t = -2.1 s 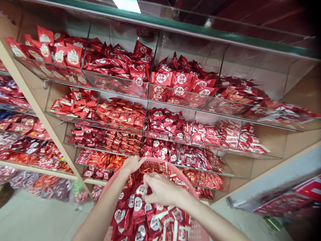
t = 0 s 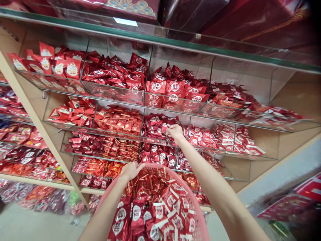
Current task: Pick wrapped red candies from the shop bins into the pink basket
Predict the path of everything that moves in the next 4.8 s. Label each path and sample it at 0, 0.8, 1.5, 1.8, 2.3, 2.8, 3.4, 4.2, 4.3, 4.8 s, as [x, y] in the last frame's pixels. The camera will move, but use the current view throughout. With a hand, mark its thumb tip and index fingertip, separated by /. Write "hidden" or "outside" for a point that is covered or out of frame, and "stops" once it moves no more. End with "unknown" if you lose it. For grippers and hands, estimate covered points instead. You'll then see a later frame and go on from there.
red candy packet with white label: [166, 129] [149, 177] [147, 219] [147, 215] [148, 219] stops
red candy packet with white label: hidden hidden hidden hidden hidden [168, 134] [171, 134] [140, 177] [130, 197] [121, 204]
right hand: [166, 129]/[169, 128] [159, 178]/[162, 175] [159, 214]/[151, 216] [153, 203]/[148, 206] [165, 144]/[164, 144] [166, 130]/[169, 132] [168, 130]/[171, 128] [139, 181]/[141, 175] [127, 201]/[129, 197] [120, 202]/[120, 198]

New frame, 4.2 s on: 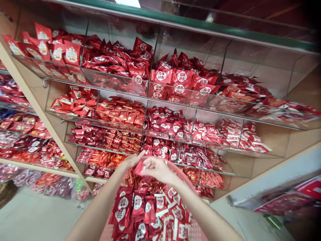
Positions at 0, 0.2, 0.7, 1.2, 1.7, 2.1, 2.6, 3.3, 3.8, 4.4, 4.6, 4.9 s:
red candy packet with white label: [142, 169] [132, 187] [123, 193] [123, 195] [123, 195] [123, 195] hidden hidden hidden hidden hidden hidden
red candy packet with white label: hidden hidden hidden hidden [167, 126] [168, 134] [129, 189] [126, 192] stops
right hand: [141, 173]/[143, 167] [129, 191]/[131, 187] [123, 191]/[122, 188] [161, 126]/[165, 126] [166, 129]/[171, 123] [168, 142]/[171, 136] [135, 199]/[133, 186] [133, 179]/[136, 171] [168, 129]/[171, 128] [167, 130]/[167, 126] [167, 128]/[166, 128] [174, 125]/[172, 125]

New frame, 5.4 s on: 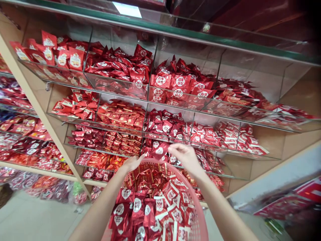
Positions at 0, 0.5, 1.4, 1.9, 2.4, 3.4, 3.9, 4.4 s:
red candy packet with white label: [160, 151] [151, 202] [150, 196] [150, 196] [150, 196] hidden hidden hidden
red candy packet with white label: hidden hidden [167, 127] [166, 127] [172, 129] [149, 195] stops
right hand: [170, 149]/[168, 150] [156, 194]/[157, 196] [171, 138]/[169, 139] [170, 124]/[169, 126] [177, 125]/[177, 127] [152, 187]/[156, 183] [153, 189]/[156, 190] [176, 127]/[173, 127]

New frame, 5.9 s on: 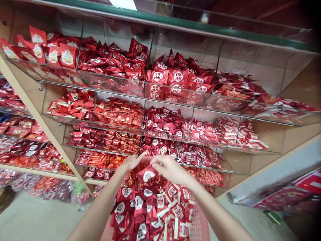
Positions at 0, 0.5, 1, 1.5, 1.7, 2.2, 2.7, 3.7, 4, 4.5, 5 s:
red candy packet with white label: [148, 175] [127, 231] [140, 213] [131, 213] [129, 210] stops
red candy packet with white label: hidden hidden hidden hidden hidden hidden [165, 129] [151, 160] [150, 188] [147, 205] [145, 204]
right hand: [154, 164]/[151, 169] [133, 219]/[132, 219] [148, 204]/[147, 204] [134, 203]/[138, 204] [132, 204]/[136, 200] [163, 139]/[162, 141] [165, 135]/[165, 130] [160, 162]/[164, 164] [156, 188]/[162, 189] [153, 207]/[158, 205] [149, 204]/[153, 206]

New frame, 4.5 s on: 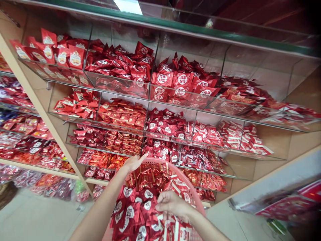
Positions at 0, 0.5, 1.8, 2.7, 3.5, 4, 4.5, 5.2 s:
red candy packet with white label: hidden hidden [166, 130] [149, 173] [143, 193] stops
red candy packet with white label: hidden hidden hidden hidden hidden hidden [160, 128] [166, 132]
right hand: [154, 209]/[159, 207] [150, 206]/[154, 208] [163, 132]/[170, 128] [153, 181]/[152, 174] [145, 204]/[145, 192] [163, 130]/[164, 129] [159, 131]/[160, 125] [168, 133]/[168, 127]

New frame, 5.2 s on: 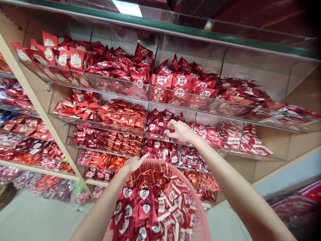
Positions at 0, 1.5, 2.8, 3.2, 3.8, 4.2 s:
red candy packet with white label: [166, 133] [130, 203] stops
red candy packet with white label: hidden hidden [160, 123] [143, 168] [132, 191] [131, 191]
right hand: [168, 134]/[168, 128] [139, 167]/[141, 162] [163, 124]/[163, 127] [154, 167]/[155, 170] [131, 188]/[130, 192] [145, 157]/[149, 163]

